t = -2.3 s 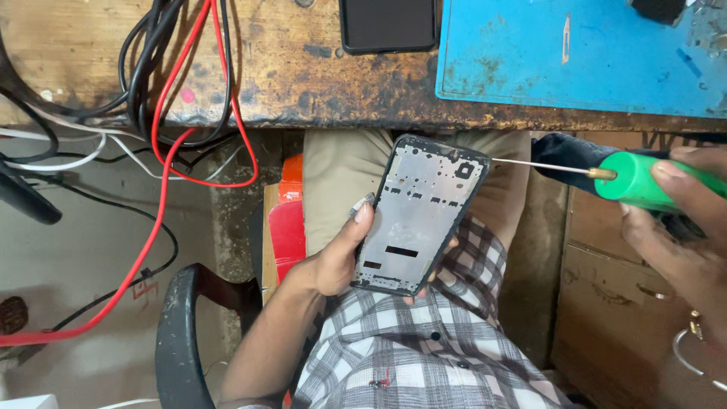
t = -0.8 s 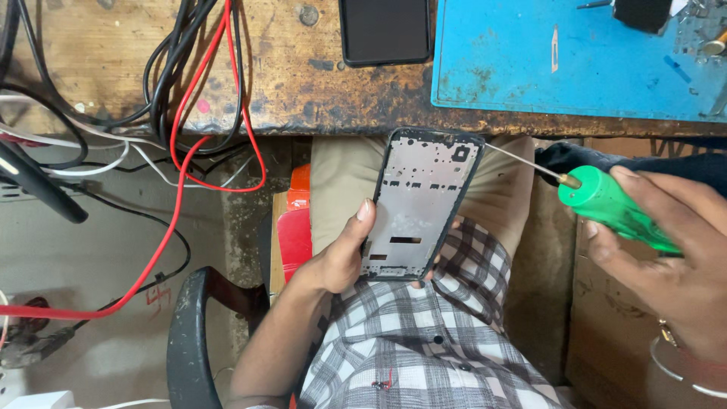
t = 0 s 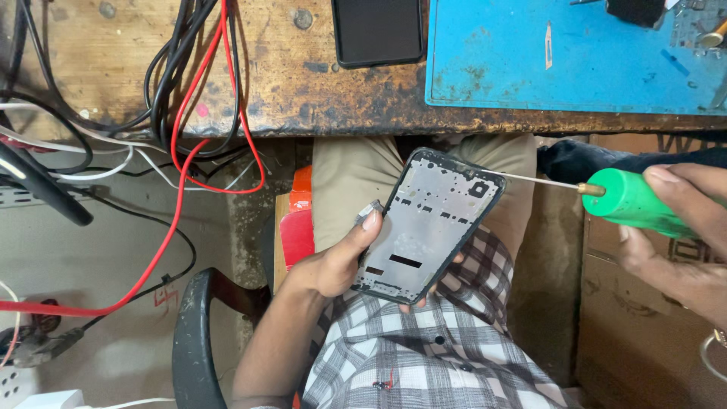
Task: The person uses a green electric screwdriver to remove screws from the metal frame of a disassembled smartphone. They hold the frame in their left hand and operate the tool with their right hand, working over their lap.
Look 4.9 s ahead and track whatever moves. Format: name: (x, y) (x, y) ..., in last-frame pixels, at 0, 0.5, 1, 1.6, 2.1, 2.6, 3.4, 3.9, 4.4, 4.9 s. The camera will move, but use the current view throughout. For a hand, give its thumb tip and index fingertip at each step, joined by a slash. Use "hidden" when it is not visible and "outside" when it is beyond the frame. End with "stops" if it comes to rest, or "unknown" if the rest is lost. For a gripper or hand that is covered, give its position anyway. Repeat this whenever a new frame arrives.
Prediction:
smartphone metal frame: (426, 226) (429, 217) (434, 220) (398, 206) (318, 172) (257, 191) (263, 191) (266, 193) (272, 201) (250, 143)
green electric screwdriver: (632, 201) (607, 204) (599, 203) (562, 166) (475, 194) (452, 232) (436, 228) (426, 229) (422, 234) (453, 221)
left hand: (369, 209)/(445, 246) (370, 204)/(444, 220) (376, 204)/(451, 233) (214, 174)/(385, 166) (269, 248)/(297, 96) (307, 186)/(240, 126) (353, 176)/(268, 137) (351, 177)/(268, 142) (352, 181)/(292, 148) (266, 181)/(278, 92)
right hand: (622, 226)/(655, 169) (589, 222)/(624, 170) (589, 231)/(618, 176) (509, 183)/(534, 146) (438, 196)/(455, 168) (455, 249)/(461, 204) (436, 246)/(443, 204) (425, 246)/(433, 204) (422, 250)/(427, 212) (448, 240)/(460, 197)

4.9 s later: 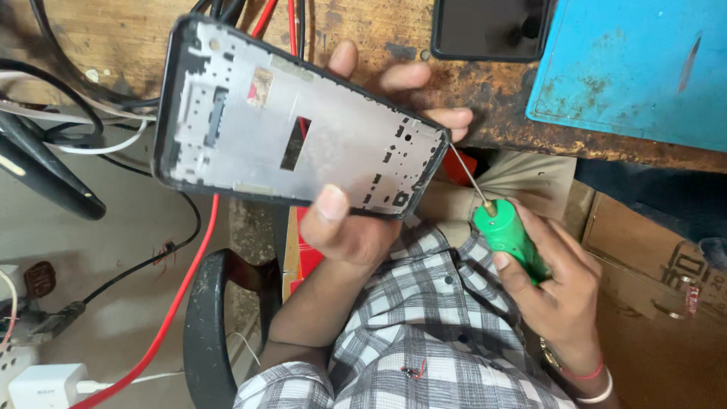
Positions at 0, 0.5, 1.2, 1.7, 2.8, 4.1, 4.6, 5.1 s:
smartphone metal frame: (309, 134) (305, 114) (300, 107) (357, 115) (461, 177) (491, 192) (493, 208) (487, 216)
thin black tweezers: hidden hidden hidden hidden hidden (613, 120) (610, 164) (512, 177)
left hand: (337, 195)/(341, 63) (272, 171)/(325, 53) (256, 159)/(316, 57) (274, 172)/(404, 96) (409, 157)/(497, 159) (438, 166)/(523, 191) (436, 203)/(517, 209) (446, 221)/(492, 214)
right hand: (496, 251)/(516, 205) (498, 245)/(520, 196) (498, 246)/(521, 195) (495, 241)/(519, 185) (695, 35)/outside (599, 139)/(623, 118) (587, 169)/(597, 147) (495, 173)/(514, 157)

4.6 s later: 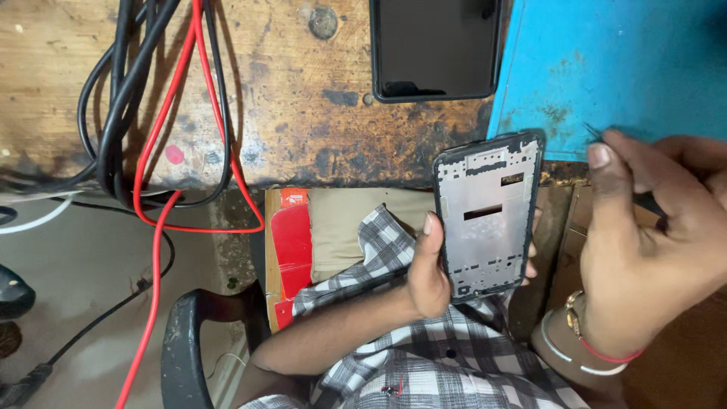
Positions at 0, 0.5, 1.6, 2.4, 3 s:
smartphone metal frame: (486, 216) (481, 216) (471, 209) (484, 221) (478, 219)
thin black tweezers: (622, 173) (503, 200) (500, 205) (563, 201) (553, 209)
left hand: (421, 216)/(514, 213) (437, 225)/(488, 211) (427, 221)/(486, 209) (433, 224)/(487, 205) (432, 226)/(483, 207)
right hand: (594, 177)/(607, 152) (482, 194)/(504, 177) (470, 180)/(494, 175) (543, 163)/(568, 158) (533, 165)/(550, 167)

